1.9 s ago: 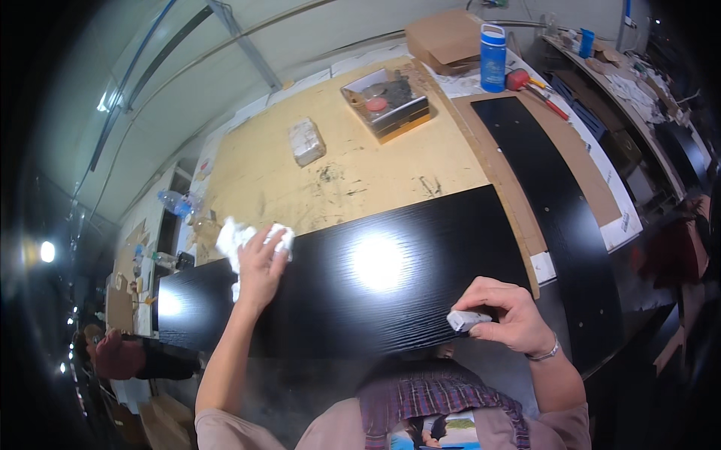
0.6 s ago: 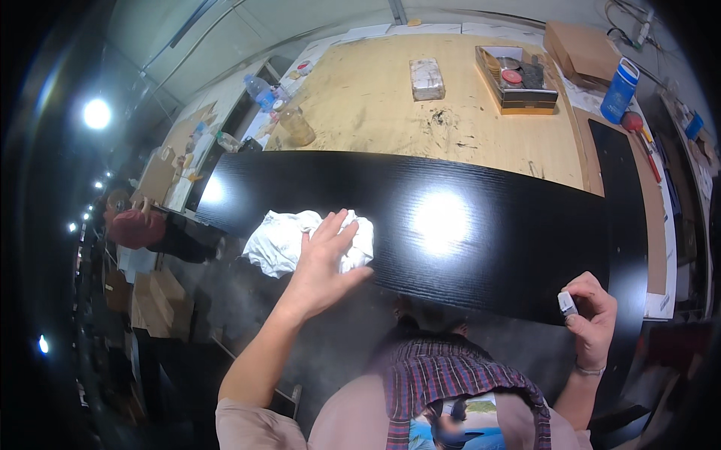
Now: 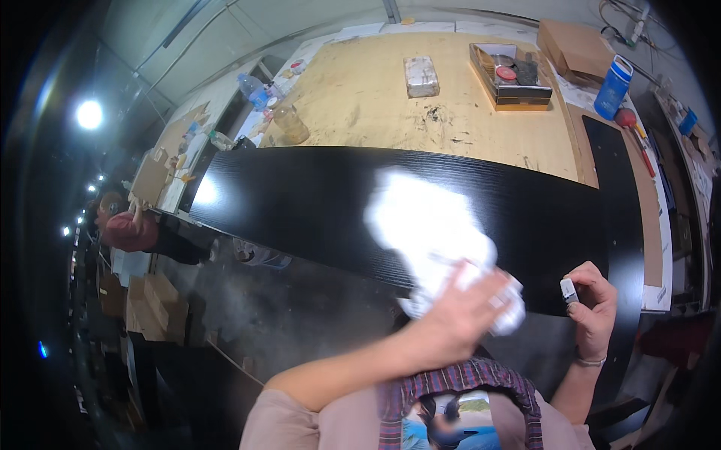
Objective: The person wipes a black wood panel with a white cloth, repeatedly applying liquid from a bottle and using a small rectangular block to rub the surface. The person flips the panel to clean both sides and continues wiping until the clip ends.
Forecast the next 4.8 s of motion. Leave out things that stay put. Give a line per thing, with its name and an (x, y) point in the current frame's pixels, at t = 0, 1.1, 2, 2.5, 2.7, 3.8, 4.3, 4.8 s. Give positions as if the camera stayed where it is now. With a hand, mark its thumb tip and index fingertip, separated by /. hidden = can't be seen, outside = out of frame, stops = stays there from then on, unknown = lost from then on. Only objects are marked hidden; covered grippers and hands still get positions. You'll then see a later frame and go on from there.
white cloth: (442, 245) (313, 209) (212, 190) (484, 273) (276, 170) (397, 183) (278, 207) (317, 212)
black wood panel: (411, 223) (411, 223) (411, 223) (411, 223) (411, 223) (447, 251) (418, 261) (396, 230)
small black and white block: (569, 291) (404, 259) hidden hidden hidden hidden hidden hidden
left hand: (470, 319)/(504, 292) (379, 277)/(372, 240) (241, 207)/(238, 203) (181, 204)/(181, 195) (229, 223)/(232, 161) (375, 244)/(409, 211) (264, 245)/(276, 212) (372, 284)/(396, 244)
right hand: (565, 310)/(565, 280) (424, 278)/(437, 237) (266, 217)/(249, 195) (539, 344)/(551, 310) (321, 237)/(333, 192) (455, 296)/(452, 262) (444, 309)/(445, 288) (476, 322)/(469, 296)

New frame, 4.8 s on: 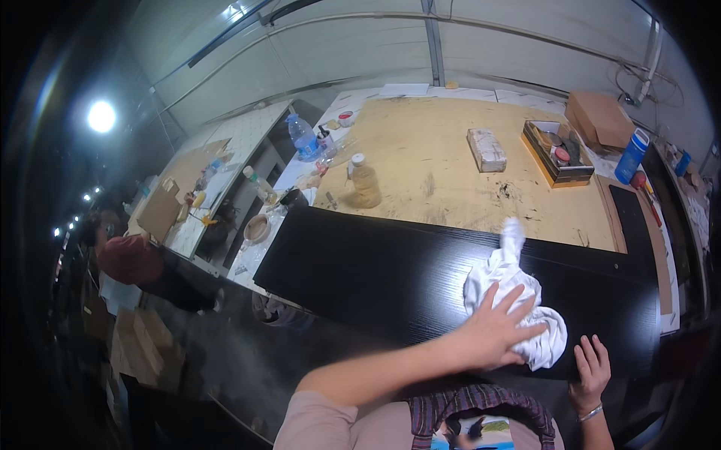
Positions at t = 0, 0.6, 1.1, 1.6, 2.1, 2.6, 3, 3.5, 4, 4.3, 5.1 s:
white cloth: (509, 301) (430, 241) (656, 281) (486, 242) (380, 380) (405, 368) (314, 208) (381, 172) (515, 264) outside outside
black wood panel: (451, 298) (477, 320) (496, 336) (483, 323) (467, 291) (499, 276) (485, 287) (487, 303) (487, 317) (488, 317) (476, 302)
left hand: (518, 356)/(548, 319) (423, 278)/(443, 250) (639, 323)/(653, 306) (472, 284)/(494, 258) (340, 375)/(370, 365) (397, 368)/(418, 345) (310, 221)/(308, 207) (397, 184)/(393, 168) (507, 311)/(535, 299) outside outside
right hand: (580, 366)/(578, 349) (573, 366)/(571, 349) (561, 368)/(562, 353) (565, 362)/(566, 344) (617, 372)/(626, 358) (616, 323)/(623, 344) (593, 332)/(601, 354) (592, 342)/(598, 363) (589, 339)/(587, 361) (588, 332)/(590, 357) (579, 330)/(577, 337)

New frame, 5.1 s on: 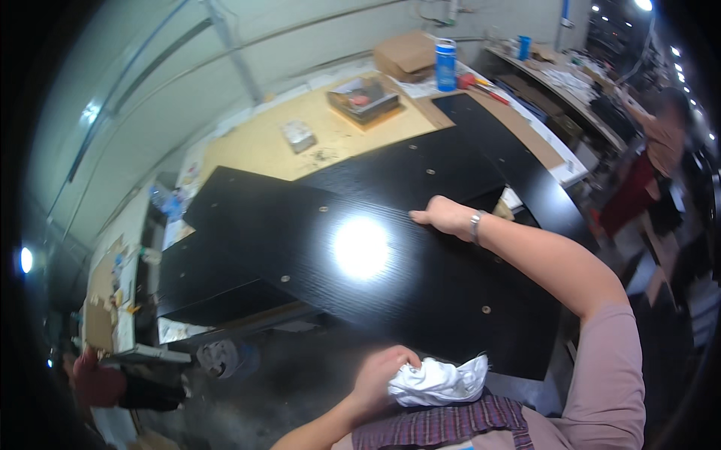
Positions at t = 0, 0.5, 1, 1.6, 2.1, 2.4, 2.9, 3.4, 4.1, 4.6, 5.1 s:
white cloth: (439, 381) (403, 353) (514, 312) (529, 159) (580, 299) (560, 270) (534, 263) (534, 275) (535, 267) (531, 265) (542, 259)
black wood panel: (349, 256) (372, 254) (517, 173) (585, 182) (592, 177) (547, 171) (516, 175) (514, 180) (530, 192) (523, 184) (524, 182)
left hand: (403, 360)/(418, 363) (370, 315)/(375, 328) (525, 276)/(510, 291) (519, 146)/(514, 148) (583, 299)/(585, 300) (562, 263)/(560, 261) (529, 257)/(525, 257) (535, 257)/(525, 261) (532, 249)/(527, 258) (530, 246)/(518, 254) (539, 240)/(529, 249)
right hand: (407, 217)/(423, 225) (433, 217)/(448, 234) (600, 232)/(602, 255) (635, 255)/(634, 263) (642, 232)/(645, 240) (600, 206)/(600, 215) (558, 191)/(559, 199) (557, 196)/(561, 200) (580, 238)/(580, 248) (578, 240)/(579, 249) (583, 236)/(583, 246)

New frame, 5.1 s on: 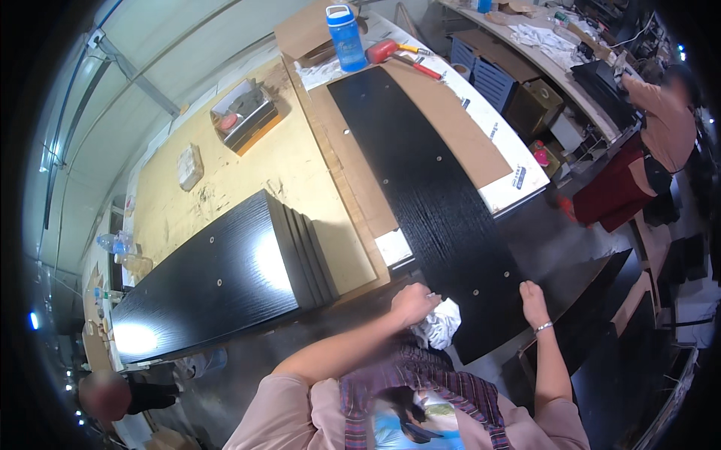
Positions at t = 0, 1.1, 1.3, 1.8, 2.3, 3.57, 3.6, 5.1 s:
white cloth: (439, 322) (433, 315) (409, 335) (318, 365) (185, 394) (125, 330) (123, 335) (121, 355)
black wood panel: (434, 208) (428, 185) (330, 119) stops
black wood panel: (208, 279) (208, 279) (208, 279) (193, 305) (183, 292) (162, 313) (162, 315) (140, 324)
left hand: (438, 298)/(428, 304) (436, 289)/(426, 293) (403, 321)/(397, 324) (298, 364)/(302, 363) (171, 400)/(175, 395) (132, 325)/(126, 316) (127, 326)/(121, 319) (116, 348)/(119, 347)
right hand: (521, 282)/(521, 291) (494, 244)/(497, 237) (377, 281)/(383, 278) (323, 286)/(336, 297) (364, 248)/(369, 266) (192, 327)/(190, 297) (193, 326)/(191, 297) (142, 328)/(134, 320)

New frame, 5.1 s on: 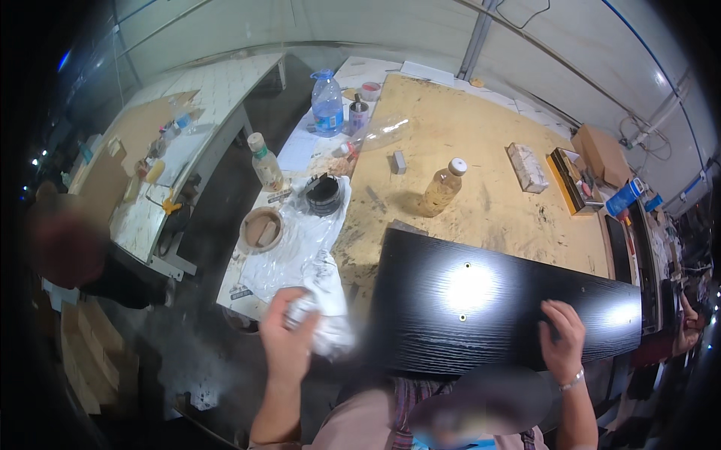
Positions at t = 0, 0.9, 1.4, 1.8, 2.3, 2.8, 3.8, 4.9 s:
white cloth: (322, 326) (503, 303) (536, 283) (534, 285) (534, 287) (532, 293) (496, 300) (541, 281)
gray-brown sanding block: (406, 227) (409, 232) (410, 234) (384, 195) (368, 215) (309, 348) (635, 282) (635, 359)
left hand: (317, 304)/(314, 300) (472, 200)/(474, 176) (395, 246)/(399, 227) (375, 219)/(374, 194) (357, 236)/(363, 208) (316, 371)/(293, 338) (496, 294)/(499, 257) (539, 277)/(540, 264)
right hand: (545, 325)/(546, 310) (524, 298)/(517, 289) (524, 316)/(539, 284) (524, 314)/(538, 285) (528, 310)/(539, 280) (528, 305)/(541, 280) (627, 290)/(635, 276) (626, 364)/(636, 356)

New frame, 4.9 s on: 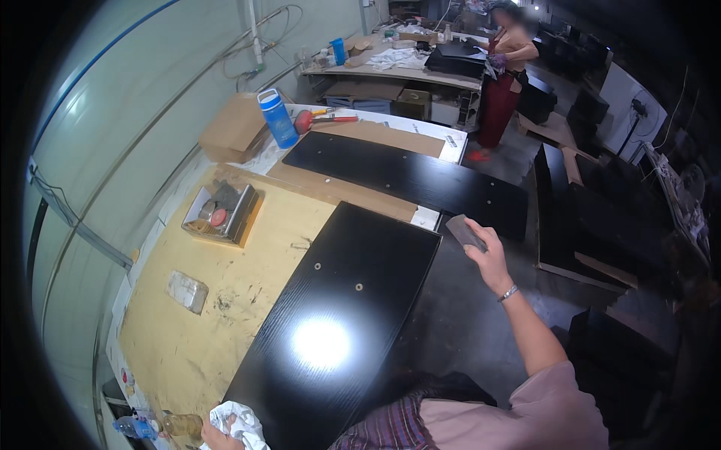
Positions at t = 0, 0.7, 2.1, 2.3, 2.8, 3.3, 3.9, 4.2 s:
white cloth: (237, 427) outside (246, 447) outside outside outside outside outside
gray-brown sanding block: (465, 233) (275, 385) hidden hidden hidden hidden hidden hidden
left hand: (235, 422)/(227, 410) (293, 432)/(226, 393) unknown
right hand: (464, 249)/(465, 219) (306, 408)/(262, 369) (288, 413)/(279, 405) (273, 443)/(239, 417) outside outside (155, 421)/(149, 409) outside

